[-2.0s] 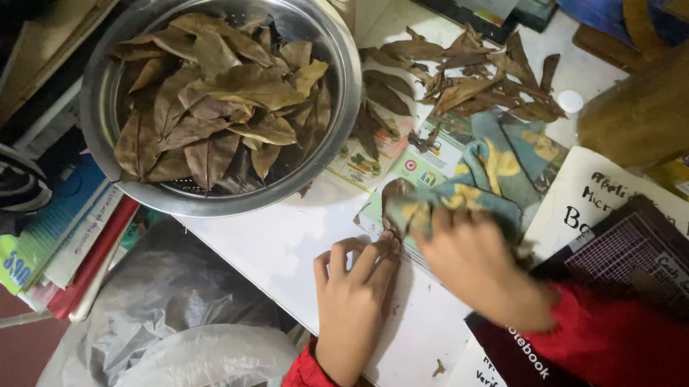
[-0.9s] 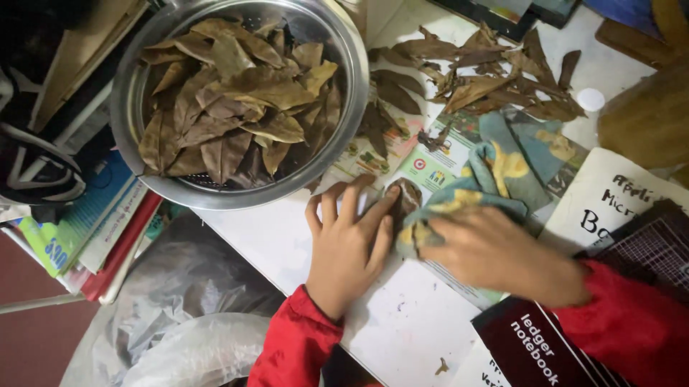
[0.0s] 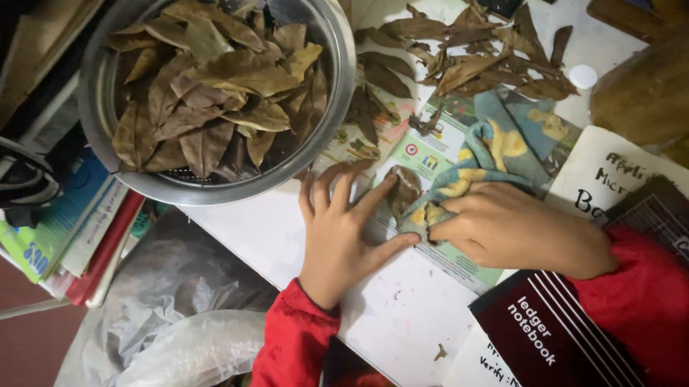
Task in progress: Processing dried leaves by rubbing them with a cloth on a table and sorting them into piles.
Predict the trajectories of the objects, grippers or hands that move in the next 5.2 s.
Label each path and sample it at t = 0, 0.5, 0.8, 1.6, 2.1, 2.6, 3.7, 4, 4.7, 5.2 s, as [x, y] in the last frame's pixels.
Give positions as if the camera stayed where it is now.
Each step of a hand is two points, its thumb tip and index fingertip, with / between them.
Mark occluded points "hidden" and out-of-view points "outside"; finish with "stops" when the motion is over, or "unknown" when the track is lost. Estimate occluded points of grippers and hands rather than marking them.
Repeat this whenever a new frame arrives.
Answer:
blue and yellow cloth: [495, 159] [489, 144] [496, 143] [502, 149] [517, 148] [494, 152] [493, 155] [490, 166] [490, 166] [481, 178]
broad dried brown leaf: [404, 193] [400, 200] [401, 197] [402, 194] [399, 195] [388, 198] [401, 203] [405, 225] [398, 213] [401, 197]
left hand: [419, 242]/[393, 175] [416, 241]/[387, 169] [415, 243]/[389, 168] [408, 216]/[399, 211] [379, 212]/[376, 204] [390, 246]/[381, 211] [401, 271]/[398, 235] [402, 268]/[397, 246] [402, 262]/[396, 245] [400, 262]/[392, 250]
right hand: [456, 231]/[462, 243] [445, 191]/[433, 198] [462, 207]/[440, 221] [453, 192]/[435, 190] [452, 179]/[460, 196] [433, 203]/[427, 207] [458, 220]/[438, 217] [460, 237]/[444, 225] [453, 236]/[445, 226] [436, 243]/[431, 243]

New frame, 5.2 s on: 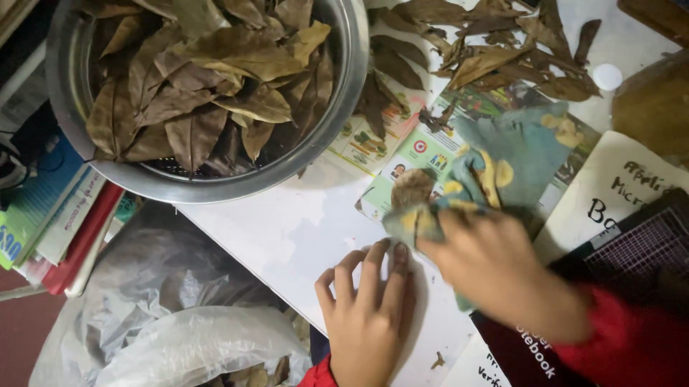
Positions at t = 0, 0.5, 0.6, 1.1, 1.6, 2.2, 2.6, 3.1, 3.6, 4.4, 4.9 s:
blue and yellow cloth: [495, 177] [496, 181] [495, 173] [501, 178] [497, 178] [506, 169] [504, 177] [516, 157] [521, 165] [508, 175] [495, 182]
broad dried brown leaf: [410, 196] [412, 197] [411, 190] [413, 195] [411, 195] [406, 200] [410, 197] [403, 199] [398, 200] [387, 199] [396, 195]
left hand: [405, 266]/[397, 254] [404, 273]/[395, 272] [404, 271]/[398, 253] [402, 272]/[398, 261] [406, 273]/[398, 264] [407, 266]/[400, 251] [410, 267]/[399, 256] [398, 258]/[393, 263] [389, 261]/[387, 253] [379, 247]/[369, 246] [388, 257]/[379, 252]
right hand: [441, 244]/[436, 244] [443, 265]/[435, 261] [447, 240]/[436, 237] [446, 254]/[433, 240] [443, 262]/[433, 253] [454, 228]/[448, 221] [459, 273]/[447, 259] [459, 191]/[458, 199] [466, 199]/[464, 215] [426, 220]/[430, 231] [420, 254]/[413, 253]

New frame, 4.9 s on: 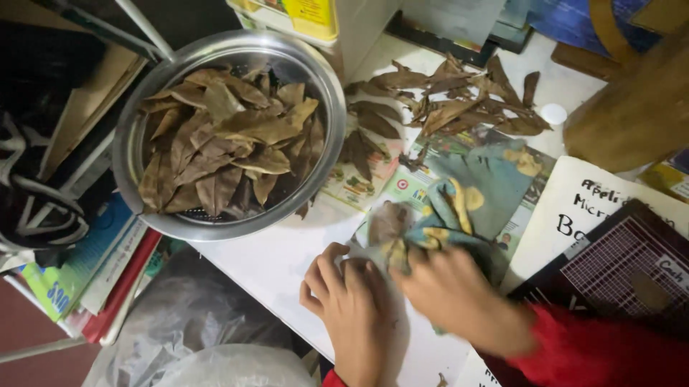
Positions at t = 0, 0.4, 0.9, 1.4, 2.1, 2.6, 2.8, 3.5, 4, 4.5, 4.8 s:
blue and yellow cloth: [463, 204] [478, 185] [475, 182] [477, 179] [476, 190] [469, 196] [474, 191] [473, 185] [466, 190] [461, 194] [476, 185]
broad dried brown leaf: [386, 226] [378, 246] [253, 157] [247, 169] stops
pointed dried brown leaf: [398, 80] [398, 80] [398, 80] [410, 76] [392, 168] [386, 215] [375, 214] [380, 211] [381, 214] [387, 212] [382, 225]
left hand: [375, 274]/[368, 271] [347, 285]/[335, 282] [239, 151]/[220, 170] [412, 84]/[403, 71] [370, 185]/[361, 214] [385, 246]/[370, 257] [374, 250]/[362, 255] [370, 277]/[367, 246] [369, 277]/[368, 249] [368, 275]/[364, 252] [359, 276]/[365, 254]
right hand: [408, 273]/[402, 273] [430, 233]/[420, 221] [427, 227]/[422, 227] [423, 237]/[432, 240] [419, 240]/[416, 229] [427, 258]/[422, 255] [425, 245]/[424, 246] [413, 235]/[411, 226] [417, 247]/[419, 249] [414, 260]/[403, 246] [427, 214]/[425, 219]

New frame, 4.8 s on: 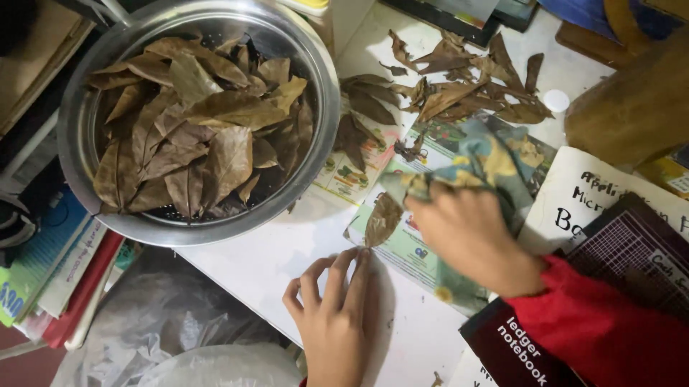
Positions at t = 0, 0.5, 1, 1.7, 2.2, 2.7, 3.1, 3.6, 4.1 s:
blue and yellow cloth: [479, 174] [480, 171] [495, 178] [475, 173] [475, 179] [468, 178] [482, 167] [485, 165] [488, 159]
pointed dried brown leaf: [382, 219] [380, 216] [389, 216] [376, 210] [375, 201] [374, 200] [364, 235] [210, 143] [185, 99]
narrow folded dried leaf: [448, 101] [448, 101] [448, 101] [448, 101] [448, 101] [448, 101] [448, 101] [448, 101] [449, 74]
left hand: [358, 274]/[364, 251] [356, 273]/[362, 261] [348, 260]/[352, 261] [343, 266]/[350, 258] [346, 263]/[351, 258] [349, 260]/[351, 259] [341, 291]/[333, 293] [201, 100]/[201, 108] [437, 95]/[437, 71]
right hand: [427, 204]/[424, 210] [433, 211]/[427, 212] [442, 204]/[456, 212] [408, 222]/[412, 228] [411, 245]/[415, 257] [409, 245]/[415, 256] [425, 196]/[420, 195] [417, 204]/[414, 199] [420, 214]/[425, 212]

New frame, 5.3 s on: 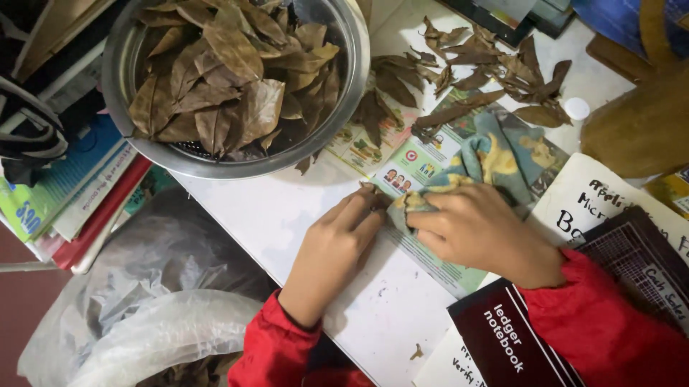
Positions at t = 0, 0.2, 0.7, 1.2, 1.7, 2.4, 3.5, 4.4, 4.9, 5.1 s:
blue and yellow cloth: [484, 163] [484, 163] [489, 164] [489, 167] [490, 165] [495, 163] [490, 173] [493, 163] [498, 161] [500, 161]
narrow folded dried leaf: [375, 196] [375, 197] [386, 200] [387, 202] [394, 207] [400, 210] [401, 203] [415, 214] [413, 224] [417, 229]
left hand: [377, 222]/[380, 220] [378, 219]/[376, 218] [379, 203]/[371, 206] [386, 211]/[379, 208] [388, 212]/[391, 196] [410, 222]/[396, 195] [415, 252]/[400, 195] [408, 250]/[410, 244] [404, 245]/[403, 243] [406, 247]/[400, 239]
right hand: [425, 218]/[410, 218] [426, 213]/[418, 215] [404, 206]/[426, 203] [419, 212]/[422, 204] [416, 217]/[438, 214] [423, 226]/[448, 218] [471, 241]/[462, 255] [453, 215]/[460, 225] [417, 210]/[437, 196] [421, 219]/[434, 192]

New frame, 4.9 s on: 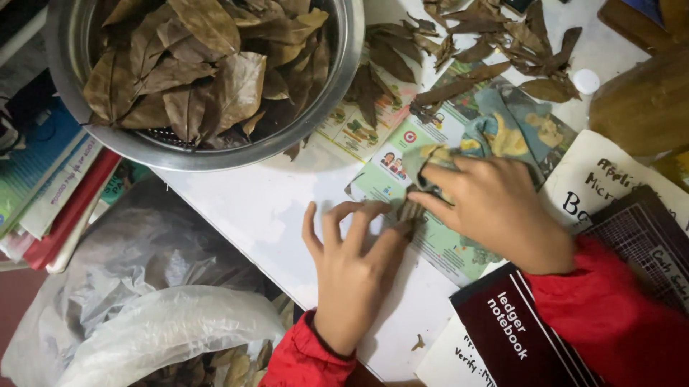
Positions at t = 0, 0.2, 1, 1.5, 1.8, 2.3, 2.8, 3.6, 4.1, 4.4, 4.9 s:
blue and yellow cloth: [501, 140] [504, 140] [502, 143] [493, 161] [492, 167] [497, 157] [507, 145] [503, 150] [497, 155] [489, 161] [494, 159]
narrow folded dried leaf: [410, 210] [415, 215] [418, 203] [416, 194] [414, 199] [410, 202] [404, 200] [400, 190] [402, 191] [402, 184] [404, 189]
left hand: [400, 233]/[400, 231] [403, 235]/[396, 227] [404, 241]/[401, 236] [406, 240]/[404, 203] [404, 244]/[398, 185] [408, 241]/[398, 190] [425, 243]/[397, 225] [382, 208]/[368, 201] [387, 246]/[377, 216] [386, 250]/[375, 216] [393, 250]/[385, 213]
right hand: [414, 194]/[434, 179] [418, 203]/[432, 174] [460, 203]/[458, 205] [465, 254]/[455, 258] [466, 260]/[456, 271] [452, 232]/[441, 229] [467, 200]/[465, 211] [437, 209]/[435, 217] [440, 209]/[426, 215] [427, 223]/[420, 224] [448, 215]/[442, 217]

